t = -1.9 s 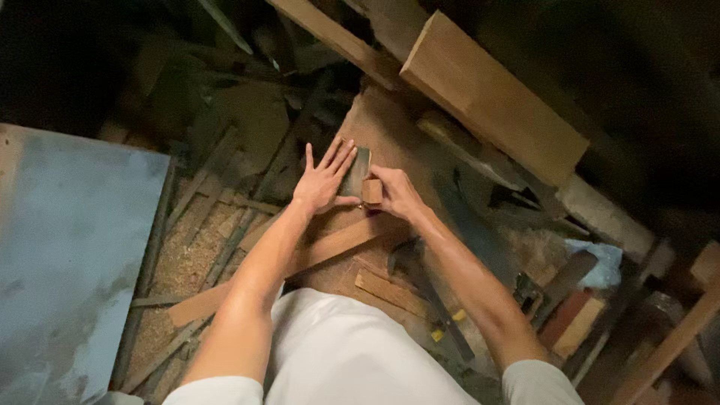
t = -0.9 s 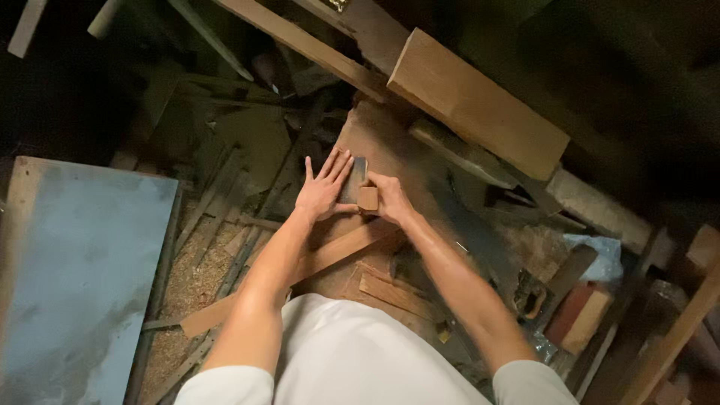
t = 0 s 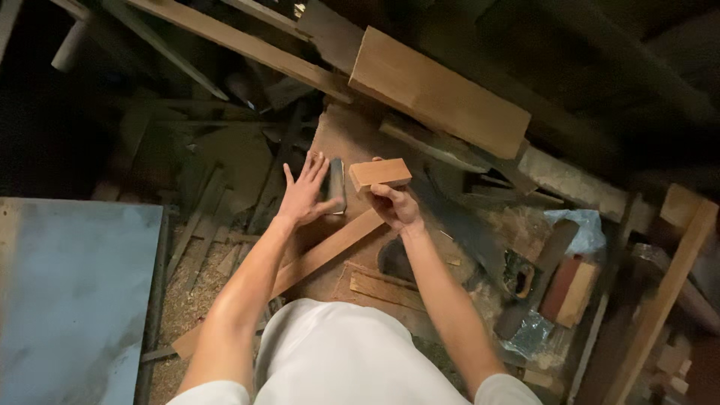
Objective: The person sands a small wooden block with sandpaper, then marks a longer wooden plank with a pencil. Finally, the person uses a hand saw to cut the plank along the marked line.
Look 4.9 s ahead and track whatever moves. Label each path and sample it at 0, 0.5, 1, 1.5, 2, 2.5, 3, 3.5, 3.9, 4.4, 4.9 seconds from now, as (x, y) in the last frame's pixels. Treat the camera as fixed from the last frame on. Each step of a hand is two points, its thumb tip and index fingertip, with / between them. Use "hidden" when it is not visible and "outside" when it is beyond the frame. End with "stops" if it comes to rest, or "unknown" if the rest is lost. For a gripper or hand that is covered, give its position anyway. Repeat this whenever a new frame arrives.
small wooden block: (379, 174) (369, 182) (346, 192) (342, 188) (342, 190) (341, 182) (338, 166) (337, 168) (345, 189) (344, 177) (341, 176)
left hand: (341, 203)/(326, 159) (348, 183)/(346, 182) (335, 212)/(326, 166) (340, 216)/(325, 165) (339, 214)/(326, 163) (339, 214)/(325, 162) (340, 214)/(324, 162) (339, 214)/(324, 161) (338, 215)/(324, 160) (340, 209)/(324, 161) (341, 208)/(324, 161)
right hand: (377, 189)/(376, 164) (352, 196)/(363, 173) (334, 204)/(340, 181) (335, 196)/(338, 172) (334, 199)/(338, 176) (335, 194)/(338, 168) (334, 181)/(343, 155) (330, 182)/(337, 159) (337, 207)/(345, 184) (334, 189)/(345, 166) (336, 191)/(341, 165)

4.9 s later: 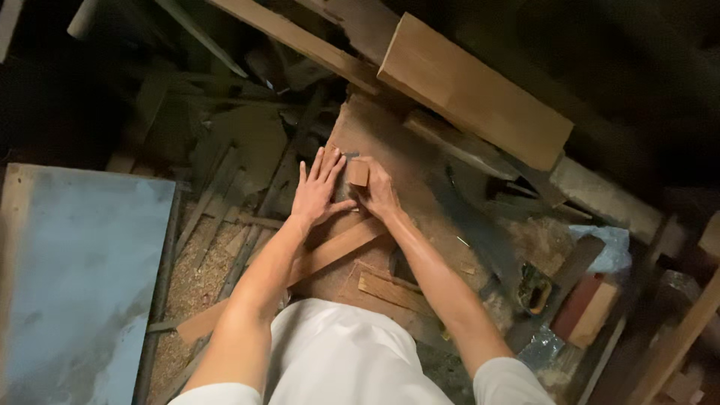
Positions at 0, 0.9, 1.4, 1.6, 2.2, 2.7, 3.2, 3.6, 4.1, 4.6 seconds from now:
small wooden block: (358, 173) (371, 177) (396, 177) (398, 178) (402, 180) (386, 192) (367, 188) (357, 190) (361, 197) (362, 178)
gray folded sandpaper: (344, 180) (351, 173) (359, 180) (359, 180) (359, 180) (359, 180) (359, 180) (346, 187) (344, 188) (345, 193)
left hand: (355, 206)/(341, 156) (356, 204)/(344, 154) (371, 191)/(370, 175) (387, 197)/(379, 180) (366, 192)/(365, 184) (361, 179)/(364, 175) (345, 204)/(334, 174) (354, 217)/(342, 164) stops
right hand: (352, 188)/(359, 162) (355, 193)/(367, 174) (404, 183)/(394, 172) (404, 183)/(393, 173) (383, 202)/(406, 162) (380, 211)/(396, 166) (356, 201)/(366, 173) (363, 201)/(356, 174) (357, 206)/(355, 182) (350, 189)/(373, 167)

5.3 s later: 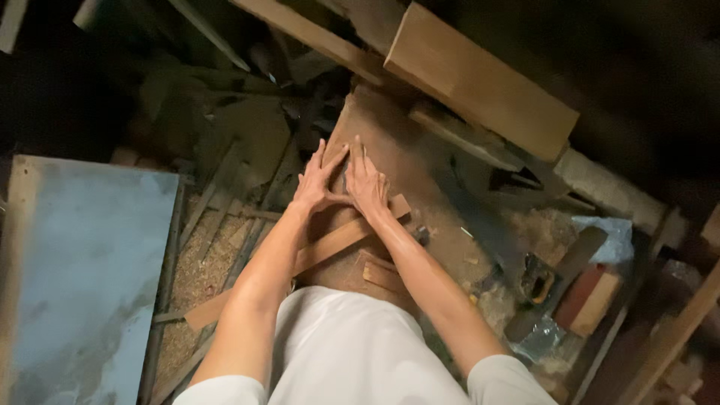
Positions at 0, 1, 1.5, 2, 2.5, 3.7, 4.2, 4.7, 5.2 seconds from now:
small wooden block: (356, 166) (363, 167) (358, 161) (362, 169) (364, 171) (372, 159) (370, 172) (368, 163) (367, 161)
gray folded sandpaper: (340, 177) (350, 178) (344, 174) (348, 170) (353, 172) (365, 168) (367, 163) stops
left hand: (352, 206)/(346, 148) (351, 208)/(348, 147) (350, 208)/(346, 148) (352, 208)/(347, 148) (352, 205)/(348, 145) (359, 202)/(354, 149) (354, 188)/(355, 150) stops
right hand: (351, 169)/(362, 138) (355, 162)/(367, 132) (356, 160)/(368, 132) (356, 170)/(371, 142) (357, 168)/(371, 138) (366, 164)/(380, 154) (363, 176)/(386, 151) (362, 168)/(383, 143) (359, 166)/(380, 145)

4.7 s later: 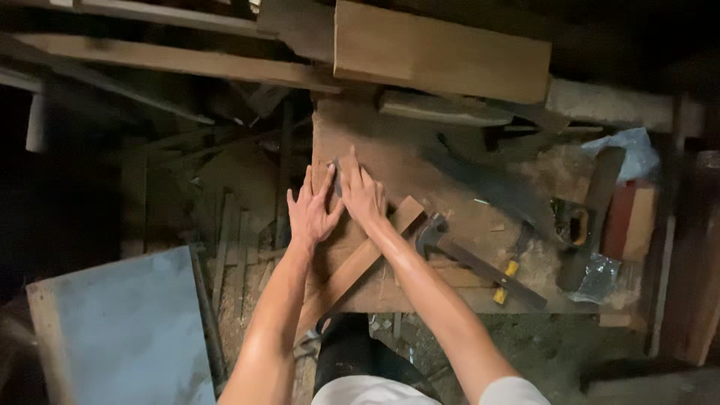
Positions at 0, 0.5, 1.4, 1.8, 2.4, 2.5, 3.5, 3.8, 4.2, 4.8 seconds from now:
small wooden block: (348, 170) (346, 167) (346, 167) (344, 163) (343, 164) (347, 173) (343, 163) (347, 181) (350, 192) (372, 188)
right hand: (344, 176)/(355, 144) (340, 175)/(353, 146) (339, 171)/(353, 139) (339, 169)/(351, 140) (340, 169)/(352, 140) (343, 178)/(353, 150) (339, 175)/(349, 143) (342, 189)/(352, 156) (347, 196)/(355, 167) (371, 197)/(372, 178)

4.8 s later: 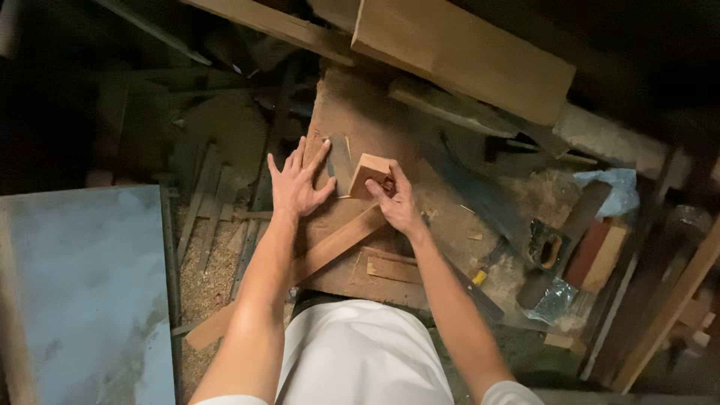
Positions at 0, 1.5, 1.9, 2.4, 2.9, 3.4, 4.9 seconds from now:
small wooden block: (372, 177) (346, 170) (344, 161) (338, 145) (377, 164) (389, 172) (395, 154)
long wooden plank: (302, 268) (302, 268) (302, 268) (302, 268) (302, 268) (302, 268) (313, 244)
left hand: (334, 181)/(327, 142) (342, 196)/(325, 141) (344, 199)/(325, 141) (344, 197)/(324, 140) (343, 186)/(328, 139) (389, 197)/(377, 171) (350, 201)/(336, 175)
right hand: (370, 185)/(374, 166) (348, 178)/(337, 151) (348, 174)/(335, 150) (337, 160)/(335, 129) (381, 170)/(378, 166) (401, 162)/(384, 172) (402, 154)/(419, 142)

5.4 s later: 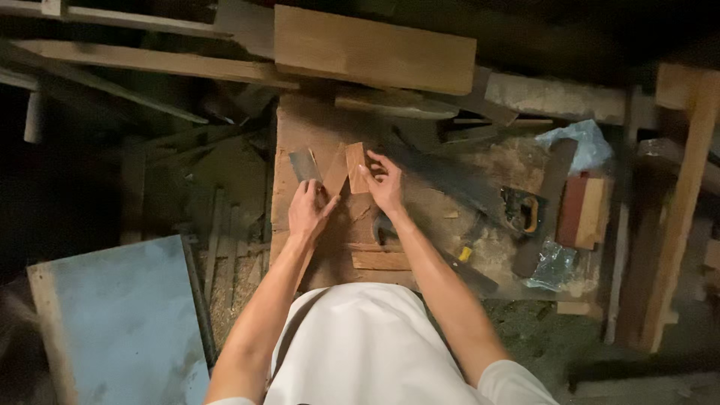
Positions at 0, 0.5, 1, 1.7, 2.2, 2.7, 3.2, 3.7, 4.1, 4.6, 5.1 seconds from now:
small wooden block: (357, 168) (344, 174) (351, 178) (336, 167) (337, 169) (335, 169) (341, 170) (378, 174) (390, 173) hidden hidden
gray folded sandpaper: (306, 169) (306, 169) (306, 169) (306, 169) (306, 169) (306, 169) (306, 169) (306, 172) (298, 149) (368, 160) (386, 167)
left hand: (335, 197)/(320, 188) (353, 203)/(340, 161) (344, 188)/(341, 171) (340, 183)/(324, 160) (339, 194)/(325, 164) (337, 187)/(320, 166) (341, 189)/(326, 172) (301, 173)/(284, 163) (289, 150)/(277, 141) (348, 187)/(319, 162) (346, 202)/(324, 177)
right hand: (359, 167)/(366, 151) (343, 177)/(362, 154) (371, 149)/(385, 135) (342, 165)/(356, 152) (342, 167)/(353, 155) (349, 164)/(355, 158) (348, 168)/(359, 159) (380, 167)/(393, 155) (343, 163)/(348, 149) (374, 164)/(383, 152) (391, 153)/(367, 147)

